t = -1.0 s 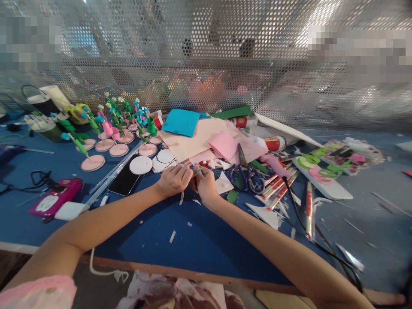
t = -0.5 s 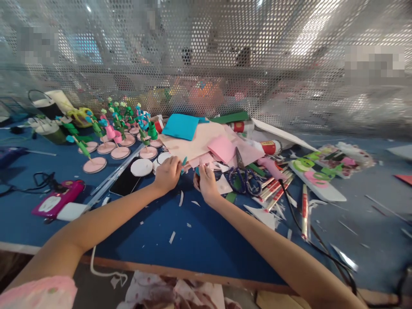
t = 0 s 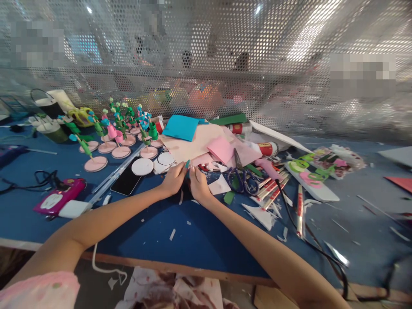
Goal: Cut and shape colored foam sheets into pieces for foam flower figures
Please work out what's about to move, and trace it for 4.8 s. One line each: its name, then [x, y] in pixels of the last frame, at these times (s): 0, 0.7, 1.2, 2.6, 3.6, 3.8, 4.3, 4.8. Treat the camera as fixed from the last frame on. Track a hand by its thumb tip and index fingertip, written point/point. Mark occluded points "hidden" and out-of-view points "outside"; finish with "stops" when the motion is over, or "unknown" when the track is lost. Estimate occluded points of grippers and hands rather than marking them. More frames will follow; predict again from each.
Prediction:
right hand: [189, 167]/[188, 175] [189, 169]/[192, 178] [194, 166]/[194, 174] [195, 169]/[196, 179] [194, 170]/[195, 180] stops

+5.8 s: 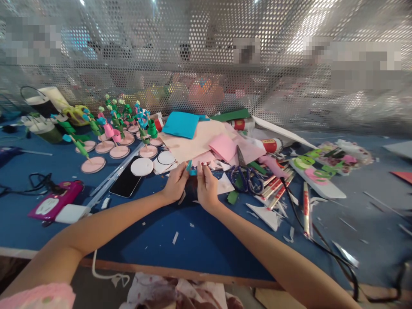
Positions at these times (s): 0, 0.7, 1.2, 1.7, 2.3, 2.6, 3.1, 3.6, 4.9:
left hand: [191, 168]/[189, 176] [189, 167]/[188, 176] [189, 169]/[188, 177] [190, 170]/[191, 176] [190, 171]/[191, 178] [186, 170]/[186, 177] [187, 173]/[190, 177] [187, 175]/[191, 174] [193, 177]/[197, 170]

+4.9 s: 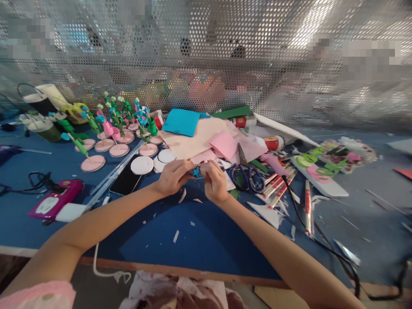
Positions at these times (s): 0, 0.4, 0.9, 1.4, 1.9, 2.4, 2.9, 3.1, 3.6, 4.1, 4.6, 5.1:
thin stick with teal foam petals: [195, 172] [195, 171] [194, 167] [194, 169] [193, 170] [191, 166] [194, 171] [195, 172] [196, 172] [192, 163] [191, 174] [191, 179]
left hand: [193, 176]/[198, 168] [195, 174]/[193, 172] [192, 168]/[191, 171] [191, 168]/[193, 174] [193, 167]/[196, 171] [190, 167]/[191, 174] [194, 174]/[195, 172] [192, 174]/[195, 174] [192, 175]/[196, 173] [194, 164]/[193, 172] [188, 174]/[190, 177] [190, 187]/[191, 182]
right hand: [205, 173]/[198, 176] [202, 176]/[201, 178] [202, 166]/[205, 178] [199, 167]/[200, 176] [198, 170]/[197, 177] [197, 167]/[200, 177] [198, 168]/[198, 177] [197, 169]/[199, 178] [196, 171]/[200, 179] [203, 166]/[204, 175] [200, 176]/[198, 182] [194, 185]/[194, 189]

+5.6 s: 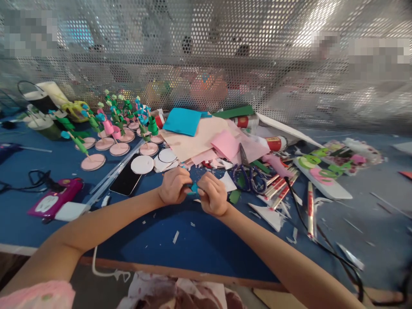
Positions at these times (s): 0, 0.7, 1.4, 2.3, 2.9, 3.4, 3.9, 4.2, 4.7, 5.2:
thin stick with teal foam petals: [191, 185] [191, 187] [191, 191] [196, 183] [194, 177] [195, 179] [195, 176] [201, 172] [186, 156] [178, 155]
left hand: [191, 192]/[192, 185] [194, 188]/[194, 191] [195, 195]/[195, 193] [195, 193]/[202, 179] [193, 177]/[194, 180] [196, 182]/[199, 186] [193, 179]/[198, 183] [199, 179]/[210, 166] [189, 160]/[189, 152] [179, 155]/[178, 152]
right hand: [198, 190]/[193, 191] [200, 191]/[194, 193] [195, 195]/[193, 196] [209, 184]/[203, 184] [202, 179]/[201, 186] [202, 180]/[202, 190] [199, 180]/[198, 188] [207, 173]/[201, 177] [225, 155]/[216, 160] [232, 155]/[226, 159]

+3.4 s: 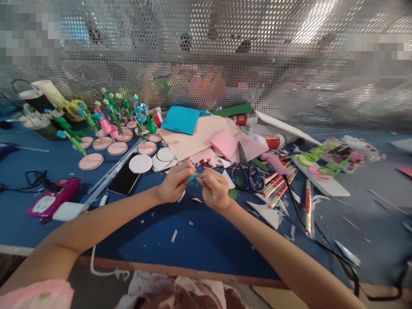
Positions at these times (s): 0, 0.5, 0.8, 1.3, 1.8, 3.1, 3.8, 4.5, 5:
thin stick with teal foam petals: [192, 178] [193, 175] [199, 171] [184, 156] [176, 154] [190, 163] [181, 157] hidden hidden
left hand: [193, 181]/[196, 185] [191, 177]/[195, 182] [196, 178]/[208, 164] [188, 159]/[188, 151] [177, 154]/[176, 151] [191, 161]/[186, 170] [183, 153]/[184, 161] [191, 174]/[196, 170] [191, 177]/[196, 172]
right hand: [199, 178]/[200, 189] [197, 178]/[196, 186] [205, 172]/[199, 176] [223, 154]/[214, 159] [230, 153]/[224, 158] [190, 168]/[193, 172] [191, 173]/[193, 173] [190, 174]/[191, 176] [191, 174]/[190, 178]

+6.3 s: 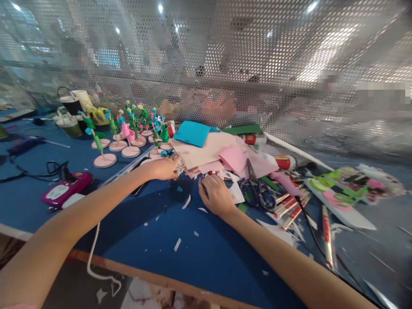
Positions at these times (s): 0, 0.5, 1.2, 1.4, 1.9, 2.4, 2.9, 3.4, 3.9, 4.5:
white sheet with drawn circles: [178, 166] [182, 167] [176, 148] [176, 150] [198, 162] [199, 170] [192, 165] [200, 161] [188, 158] [186, 157]
white and pink foam disc: [150, 167] [150, 167] [150, 167] [150, 167] [152, 167] [153, 167] [154, 167] [173, 169] [195, 181] [198, 181]
left hand: [177, 178]/[181, 160] [174, 179]/[189, 161] [174, 150]/[179, 138] [176, 145]/[179, 135] [191, 159]/[206, 156] [191, 175]/[205, 168] [158, 173]/[159, 170] [175, 165]/[179, 163] [197, 189]/[199, 167] [195, 187]/[200, 172]
right hand: [200, 183]/[200, 189] [199, 183]/[199, 189] [200, 184]/[200, 189] [200, 184]/[200, 189] [215, 168]/[206, 171] [219, 164]/[210, 168] [214, 169]/[215, 168] [216, 170]/[216, 167] [209, 156]/[209, 157] unknown

